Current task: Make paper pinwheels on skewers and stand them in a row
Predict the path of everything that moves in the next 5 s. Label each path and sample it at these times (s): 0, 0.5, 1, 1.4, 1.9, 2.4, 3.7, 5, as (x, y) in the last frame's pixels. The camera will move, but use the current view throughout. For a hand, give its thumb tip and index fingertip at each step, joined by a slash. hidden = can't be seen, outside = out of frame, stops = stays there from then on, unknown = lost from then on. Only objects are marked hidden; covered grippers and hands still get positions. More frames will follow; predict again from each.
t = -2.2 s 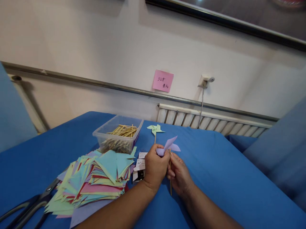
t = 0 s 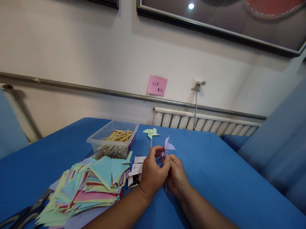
purple paper pinwheel on a skewer: (166, 149) (167, 151) (166, 152) (164, 154) (163, 154) (161, 152) (169, 153) (161, 143)
left hand: (166, 157)/(163, 149) (162, 149)/(158, 144) (163, 149)/(162, 147) (165, 151)/(160, 147) (166, 151)/(162, 149) (164, 151)/(158, 146) (170, 159)/(164, 153) (159, 152)/(156, 150)
right hand: (166, 156)/(167, 162) (168, 156)/(167, 161) (167, 158)/(166, 163) (164, 159)/(164, 165) (164, 159)/(164, 162) (165, 158)/(167, 150) (175, 151)/(174, 152) (157, 166)/(160, 170)

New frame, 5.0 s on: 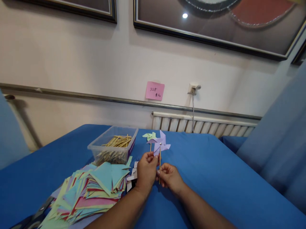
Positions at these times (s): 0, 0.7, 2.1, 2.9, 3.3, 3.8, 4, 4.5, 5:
purple paper pinwheel on a skewer: (160, 148) (159, 148) (170, 144) (170, 143) (169, 143) (169, 142) (169, 142) (168, 140) (162, 138)
left hand: (159, 156)/(155, 154) (162, 156)/(160, 158) (170, 172)/(167, 171) (169, 169)/(165, 171) (170, 169)/(165, 171) (170, 169)/(165, 172) (169, 169)/(165, 172) (167, 173)/(167, 172) (167, 175)/(168, 174)
right hand: (156, 170)/(160, 174) (156, 170)/(160, 174) (167, 159)/(168, 166) (164, 161)/(167, 167) (164, 161)/(167, 167) (165, 161)/(167, 167) (164, 161)/(167, 167) (166, 156)/(168, 161) (162, 149)/(163, 149)

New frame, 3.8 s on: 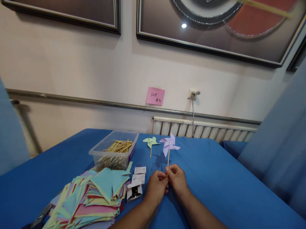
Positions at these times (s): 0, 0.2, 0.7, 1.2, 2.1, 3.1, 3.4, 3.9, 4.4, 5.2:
purple paper pinwheel on a skewer: (170, 148) (170, 148) (169, 145) (162, 143) (162, 144) stops
light blue slit paper square: (109, 181) (109, 181) (109, 181) (109, 181) (109, 181) (109, 181) (109, 181) (109, 181) (119, 183) (120, 177)
left hand: (171, 175)/(166, 178) (170, 175)/(166, 178) (168, 179)/(168, 178) (168, 181)/(170, 181) (169, 184)/(170, 182) (172, 195)/(176, 195) (157, 185)/(159, 184) (106, 186)/(111, 182) (112, 194)/(117, 192) (121, 185)/(117, 182)
right hand: (166, 167)/(168, 173) (165, 167)/(168, 173) (167, 161)/(169, 167) (163, 154)/(164, 154) (164, 155)/(164, 157) (169, 180)/(165, 183) (165, 181)/(164, 182) (159, 189)/(158, 189) (158, 190)/(157, 190) (157, 190)/(155, 191)

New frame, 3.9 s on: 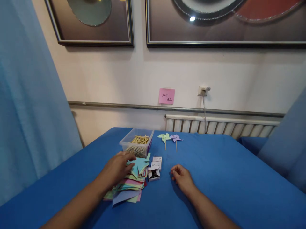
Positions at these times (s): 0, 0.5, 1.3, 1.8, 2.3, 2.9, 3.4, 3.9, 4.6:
light blue slit paper square: (139, 165) (142, 165) (142, 161) (137, 160) (160, 154) (179, 161) (176, 162) (167, 158) (168, 158)
left hand: (134, 163)/(137, 162) (138, 170)/(141, 170) (144, 165)/(141, 163) (135, 159)/(135, 161) (153, 164)/(156, 161) (167, 169)/(167, 158) (175, 177)/(174, 163) (165, 165)/(166, 156) (166, 165)/(167, 158)
right hand: (172, 172)/(172, 172) (172, 173)/(171, 173) (172, 173)/(170, 174) (172, 174)/(170, 174) (181, 160)/(169, 167) (183, 157)/(180, 156) (181, 159)/(177, 158) (176, 167)/(175, 156) (173, 168)/(173, 169)

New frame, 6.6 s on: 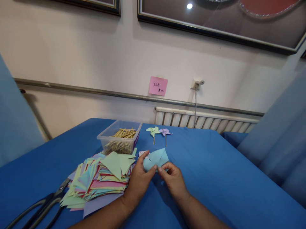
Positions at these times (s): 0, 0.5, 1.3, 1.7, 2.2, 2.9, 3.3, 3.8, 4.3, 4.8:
light blue slit paper square: (156, 160) (159, 167) (164, 162) (161, 166) (151, 158) (156, 163) stops
left hand: (155, 165)/(149, 151) (157, 169)/(153, 152) (164, 169)/(162, 174) (160, 168)/(156, 175) (151, 158)/(151, 160) (156, 165)/(149, 173) (158, 166)/(151, 174) stops
right hand: (158, 168)/(160, 173) (162, 168)/(161, 165) (166, 163)/(161, 162) (161, 166)/(158, 165) (162, 173)/(164, 158) (160, 170)/(162, 175) stops

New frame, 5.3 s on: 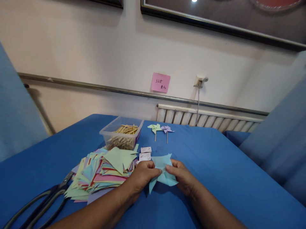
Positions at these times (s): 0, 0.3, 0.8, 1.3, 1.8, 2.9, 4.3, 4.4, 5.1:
light blue slit paper square: (162, 171) (162, 177) (166, 163) (162, 165) (157, 157) (159, 160) (160, 171) (160, 175) (162, 165)
left hand: (163, 172)/(159, 174) (162, 177)/(158, 179) (163, 166)/(162, 167) (163, 165)/(161, 170) (155, 156)/(156, 159) (160, 161)/(158, 167) (161, 170)/(159, 172) (161, 174)/(160, 176) (161, 167)/(163, 165)
right hand: (165, 167)/(160, 166) (162, 174)/(159, 172) (167, 158)/(164, 158) (164, 160)/(161, 159) (172, 162)/(173, 151) (163, 165)/(164, 169) (167, 161)/(161, 169) (164, 169)/(160, 172) (164, 163)/(162, 164)

